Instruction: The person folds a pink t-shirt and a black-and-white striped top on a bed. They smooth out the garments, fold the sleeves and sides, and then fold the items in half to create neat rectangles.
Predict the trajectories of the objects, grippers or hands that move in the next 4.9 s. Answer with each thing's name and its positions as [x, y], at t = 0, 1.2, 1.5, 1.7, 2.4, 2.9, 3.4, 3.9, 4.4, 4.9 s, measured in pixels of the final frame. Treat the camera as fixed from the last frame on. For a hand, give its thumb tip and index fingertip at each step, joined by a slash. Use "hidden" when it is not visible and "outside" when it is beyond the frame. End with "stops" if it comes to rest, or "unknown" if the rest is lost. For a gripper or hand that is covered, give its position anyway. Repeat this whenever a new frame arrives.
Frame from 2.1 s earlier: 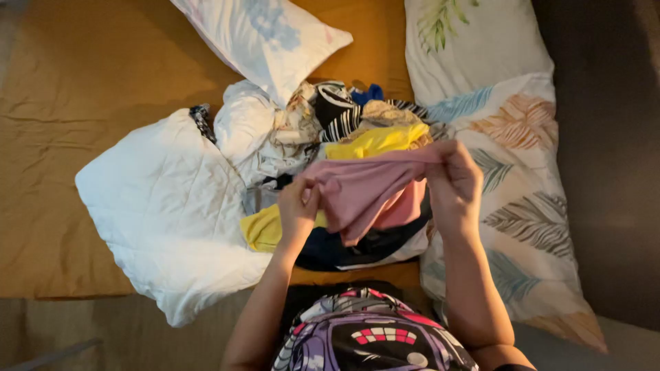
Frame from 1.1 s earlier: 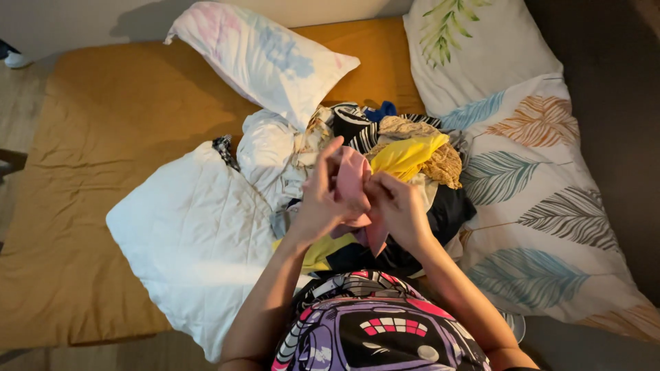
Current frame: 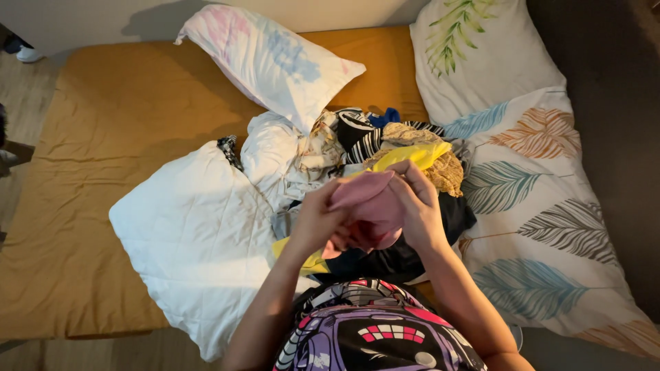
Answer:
pink t-shirt: [367, 209] [362, 208] [355, 206] [360, 204] [355, 200] [366, 199] [336, 202] [350, 214] [372, 227] [370, 227]
left hand: [351, 216]/[355, 197] [339, 208]/[344, 205] [330, 190]/[338, 176] [332, 187]/[337, 183] [339, 192]/[309, 172] [394, 207]/[361, 146] [313, 162]/[291, 156] [342, 181]/[335, 184] [373, 226]/[354, 205] [377, 232]/[365, 185]
right hand: [393, 175]/[384, 176] [347, 190]/[363, 163] [375, 193]/[366, 175] [379, 174]/[381, 167] [398, 189]/[385, 175] [394, 163]/[385, 151] [374, 202]/[367, 180] [357, 223]/[368, 215] [371, 202]/[372, 213] [396, 188]/[396, 193]

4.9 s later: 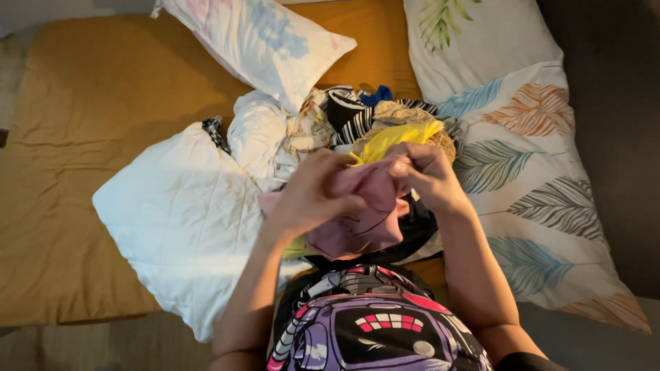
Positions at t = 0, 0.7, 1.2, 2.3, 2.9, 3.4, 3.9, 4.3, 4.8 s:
pink t-shirt: [361, 208] [326, 195] [325, 180] [279, 136] stops
pile of mixed clothes: [392, 144] [392, 144] [392, 144] [392, 144] [374, 172] [372, 94] [352, 139] [351, 146] [351, 109]
left hand: [367, 212]/[355, 164] [325, 133]/[320, 155] [300, 147]/[325, 160] [363, 244]/[352, 270] [348, 228]/[354, 228] [336, 114]/[344, 117] [323, 224]/[294, 241] [337, 210]/[329, 214] [343, 95]/[332, 106]
right hand: [387, 167]/[386, 173] [338, 193]/[343, 169] [329, 198]/[326, 175] [398, 228]/[410, 248] [382, 213]/[378, 220] [391, 85]/[391, 86] [363, 191]/[386, 195] [347, 206]/[356, 209] [374, 92]/[382, 87]

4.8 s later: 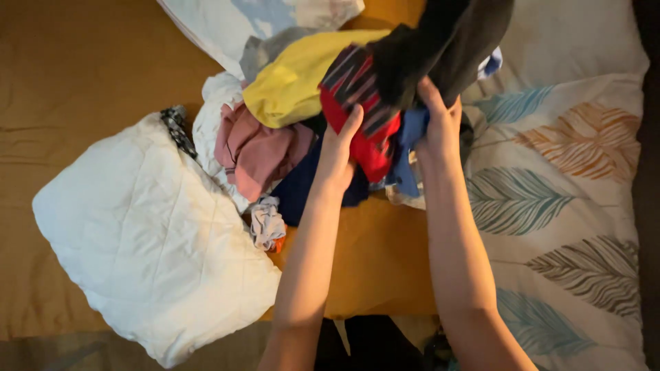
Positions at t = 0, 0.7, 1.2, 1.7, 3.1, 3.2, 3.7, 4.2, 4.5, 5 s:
pink t-shirt: [258, 149] [258, 149] [258, 149] [258, 149] [386, 361] [391, 356] [346, 307] [373, 335] [351, 332] [377, 314]
pile of mixed clothes: [376, 98] [363, 136] [329, 111] outside stops
left hand: [370, 100]/[348, 96] [304, 226]/[268, 226] [355, 161]/[332, 149] [307, 171]/[269, 176] outside outside/[385, 370] outside outside [350, 369]/[305, 339] [318, 329]/[341, 320]
right hand: [420, 83]/[434, 73] [341, 205]/[371, 204] [370, 174]/[375, 173] [390, 140]/[392, 137] outside outside [443, 370]/[433, 352] [394, 320]/[399, 303] [419, 315]/[409, 307] [424, 324]/[420, 314]

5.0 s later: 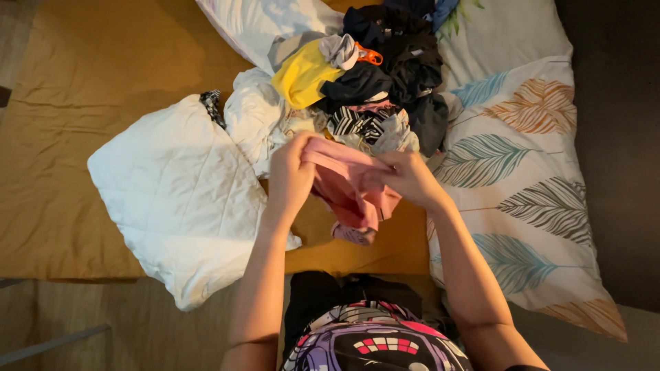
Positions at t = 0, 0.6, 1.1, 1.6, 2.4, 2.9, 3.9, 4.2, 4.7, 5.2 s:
pink t-shirt: [351, 185] [353, 191] [356, 190] [347, 187] [344, 163] [286, 150] [348, 183] [357, 185] [371, 183] [347, 196]
left hand: [307, 158]/[321, 142] [335, 167]/[330, 160] [357, 190]/[356, 149] [312, 177]/[308, 168] [344, 125]/[343, 144] [186, 100]/[185, 90] [323, 172]/[322, 163] [327, 183]/[328, 174] [291, 220]/[277, 203] [255, 177]/[256, 171]
right hand: [381, 176]/[378, 170] [369, 192]/[381, 175] [358, 164]/[357, 168] [399, 161]/[386, 151] [334, 213]/[339, 196] [399, 183]/[405, 166] [399, 173]/[398, 171] [395, 170]/[398, 178] [480, 140]/[479, 139] [454, 171]/[452, 140]

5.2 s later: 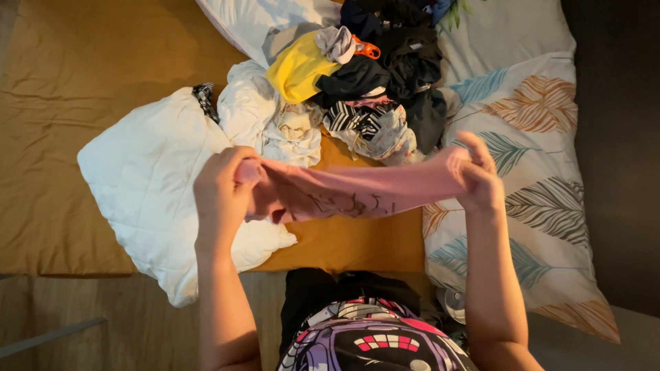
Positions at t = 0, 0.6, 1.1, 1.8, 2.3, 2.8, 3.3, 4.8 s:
pink t-shirt: [351, 191] [357, 185] [360, 151] [331, 207] [331, 207] [331, 207] [331, 207] [347, 202]
white quilted pillow: [163, 191] [163, 191] [163, 191] [163, 191] outside outside outside [151, 154]
left hand: [260, 168]/[260, 161] [263, 195]/[257, 179] [259, 148]/[257, 126] [236, 218]/[223, 216] [128, 267]/[115, 295] [46, 240]/[36, 249] [42, 213]/[17, 213] [281, 216]/[269, 205]
right hand: [461, 168]/[460, 137] [441, 165]/[455, 132] [512, 96]/[530, 96] [295, 222]/[298, 205] [196, 222]/[231, 208] [116, 213]/[137, 204] [120, 230]/[137, 206] [401, 239]/[407, 238]

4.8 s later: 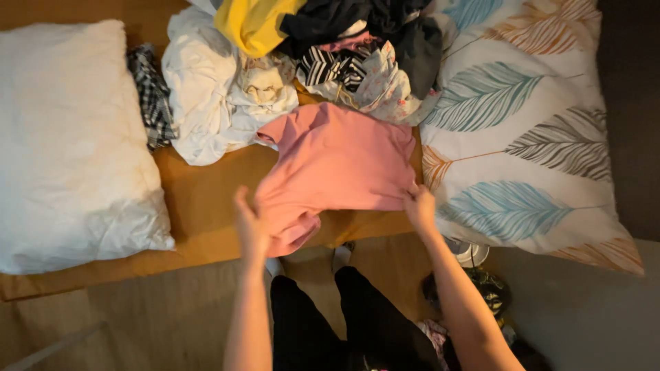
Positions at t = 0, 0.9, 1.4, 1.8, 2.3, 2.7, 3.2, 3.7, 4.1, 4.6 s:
pink t-shirt: [335, 165] [312, 193] [288, 102] [309, 166] [313, 186] [318, 168] stops
left hand: [259, 200]/[244, 189] outside outside [225, 284]/[221, 275] [239, 273]/[235, 271] [266, 186]/[249, 186] [252, 221]/[248, 222] [264, 224]/[253, 221] [257, 223]/[253, 224] [271, 220]/[264, 214]
right hand: [403, 194]/[410, 192] outside outside [442, 211]/[444, 210] [413, 225]/[414, 224] [394, 183]/[400, 171] [402, 189]/[405, 191] [401, 195]/[407, 200] [402, 194]/[406, 197] [378, 197]/[387, 187]

